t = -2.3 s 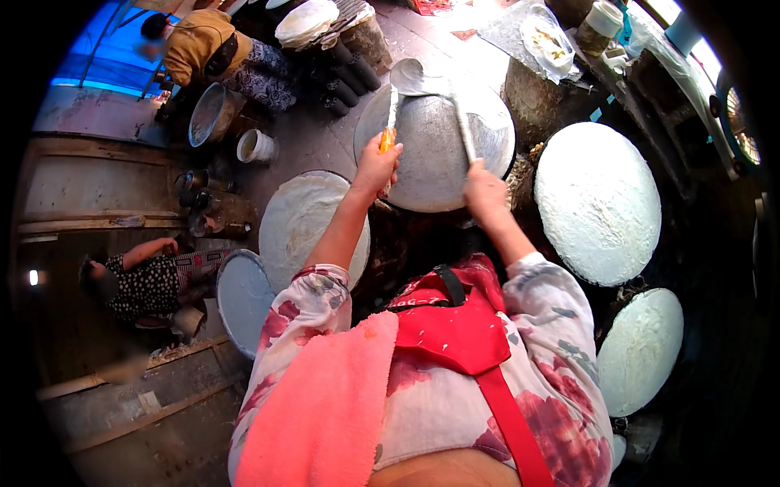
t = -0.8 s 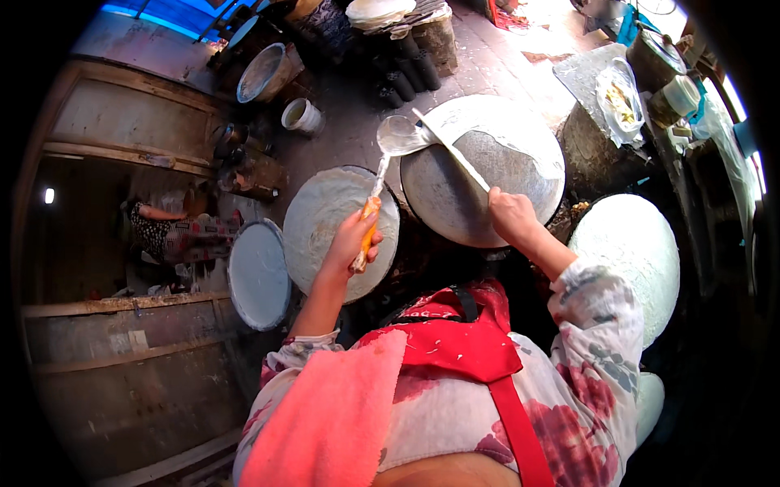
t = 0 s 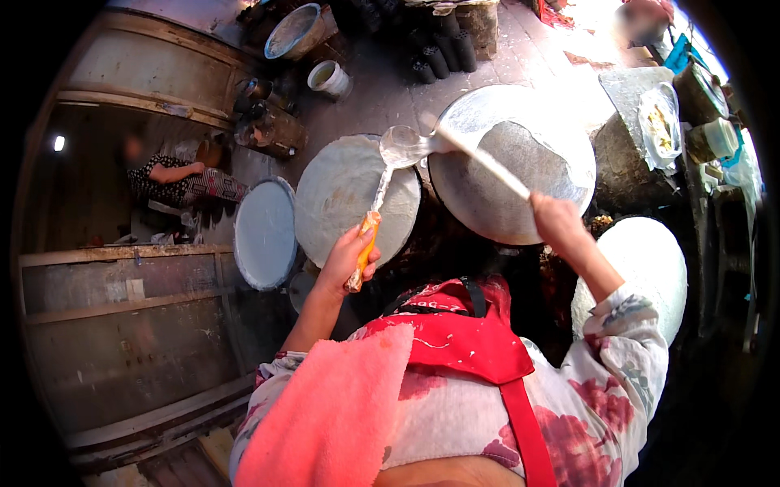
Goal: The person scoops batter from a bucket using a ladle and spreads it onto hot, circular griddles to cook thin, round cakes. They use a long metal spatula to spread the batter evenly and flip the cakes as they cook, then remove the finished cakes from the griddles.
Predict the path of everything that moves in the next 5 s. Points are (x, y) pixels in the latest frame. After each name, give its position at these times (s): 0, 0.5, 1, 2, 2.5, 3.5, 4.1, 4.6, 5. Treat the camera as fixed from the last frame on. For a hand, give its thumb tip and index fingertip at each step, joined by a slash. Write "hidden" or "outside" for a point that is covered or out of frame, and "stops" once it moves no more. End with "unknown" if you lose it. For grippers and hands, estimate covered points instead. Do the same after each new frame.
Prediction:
metal ladle with orange handle: (380, 195) (376, 217) (389, 216) (387, 216) (392, 210) (376, 196) (392, 196) (385, 208) (388, 208)
long metal spatula: (494, 167) (520, 182) (496, 198) (455, 264) (465, 253) (435, 237) (498, 260) (521, 258) (552, 240)
left hand: (371, 228)/(377, 227) (370, 255)/(375, 249) (382, 260)/(383, 246) (364, 254)/(371, 233) (371, 246)/(377, 234) (365, 243)/(371, 230) (374, 241)/(384, 231) (368, 244)/(376, 241) (367, 246)/(376, 242)
right hand: (541, 202)/(540, 203) (563, 224)/(562, 221) (541, 254)/(545, 254) (434, 296)/(425, 293) (438, 284)/(429, 284) (437, 287)/(436, 289) (483, 308)/(478, 312) (509, 305)/(509, 310) (537, 292)/(536, 299)

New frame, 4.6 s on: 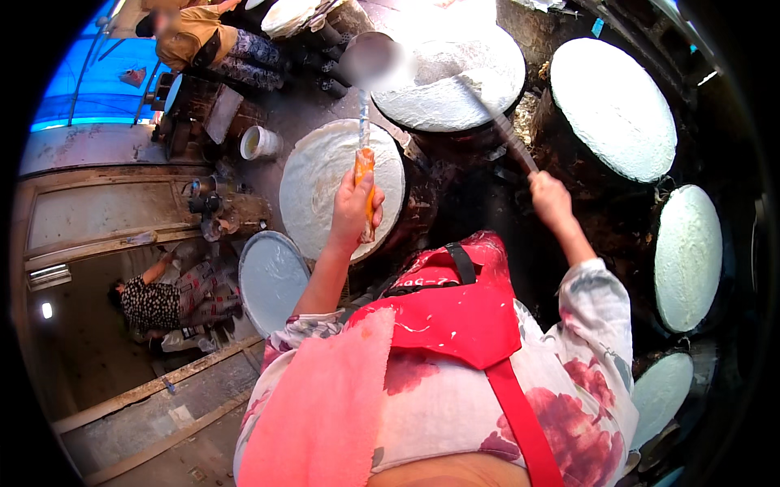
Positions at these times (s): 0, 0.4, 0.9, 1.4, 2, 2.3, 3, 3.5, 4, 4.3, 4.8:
metal ladle with orange handle: (364, 131) (367, 132) (358, 138) (360, 133) (353, 86) (360, 117) (352, 144) (347, 151) (347, 151) (370, 156) (378, 123)
long metal spatula: (507, 131) (518, 101) (507, 57) (527, 98) (527, 74) (528, 79) (482, 93) (465, 69) (448, 85) (531, 118) (478, 91)
left hand: (369, 173)/(375, 171) (369, 176)/(376, 173) (355, 185)/(371, 175) (348, 181)/(372, 169) (332, 145)/(368, 120) (343, 160)/(373, 146) (348, 181)/(366, 177) (346, 186)/(362, 181) (346, 184)/(361, 180) (365, 190)/(378, 189) (376, 164)/(391, 160)
right hand: (528, 176)/(533, 185) (541, 149)/(545, 160) (529, 90)/(533, 99) (538, 145)/(544, 152) (538, 110)/(539, 119) (537, 109)/(539, 118) (503, 124)/(507, 131) (486, 109)/(489, 113) (497, 111)/(503, 113) (551, 154)/(559, 158) (511, 139)/(511, 154)

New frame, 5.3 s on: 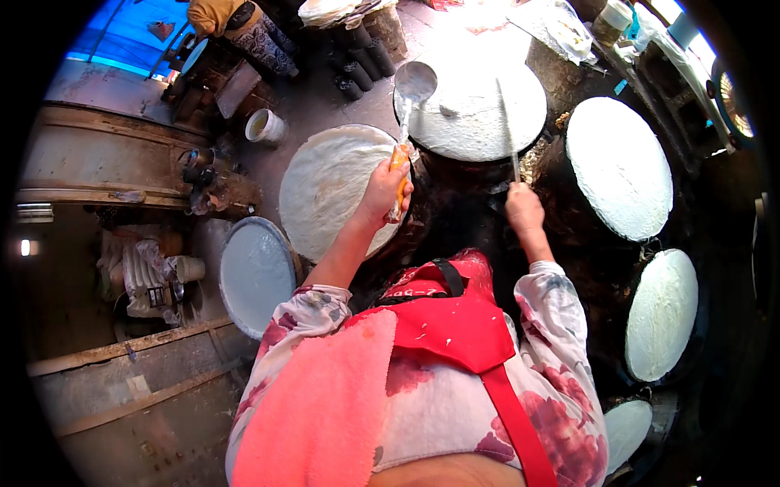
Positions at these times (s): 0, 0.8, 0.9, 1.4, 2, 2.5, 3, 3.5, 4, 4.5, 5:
metal ladle with orange handle: (403, 136) (361, 153) (344, 156) (300, 129) (270, 179) (264, 214) (328, 249) (472, 355) (528, 372) (543, 368) (535, 362)
long metal spatula: (509, 139) (405, 126) (382, 116) (451, 139) (478, 145) (463, 167) (482, 231) (579, 418) outside outside (606, 480)
left hand: (406, 163)/(409, 165) (362, 183)/(372, 181) (348, 184)/(361, 181) (286, 166)/(312, 149) (260, 211)/(279, 201) (257, 242)/(276, 234) (301, 267)/(325, 268) (435, 347)/(448, 359) (496, 372)/(503, 381) (513, 372)/(520, 379) (507, 368)/(515, 371)
right hand: (508, 182)/(510, 193) (420, 182)/(423, 193) (411, 177)/(417, 184) (478, 177)/(488, 184) (486, 187)/(497, 197) (464, 212)/(475, 220) (463, 274)/(469, 277) (534, 425)/(530, 426) (573, 478)/(569, 478) (585, 475)/(579, 473) (588, 474)/(582, 474)

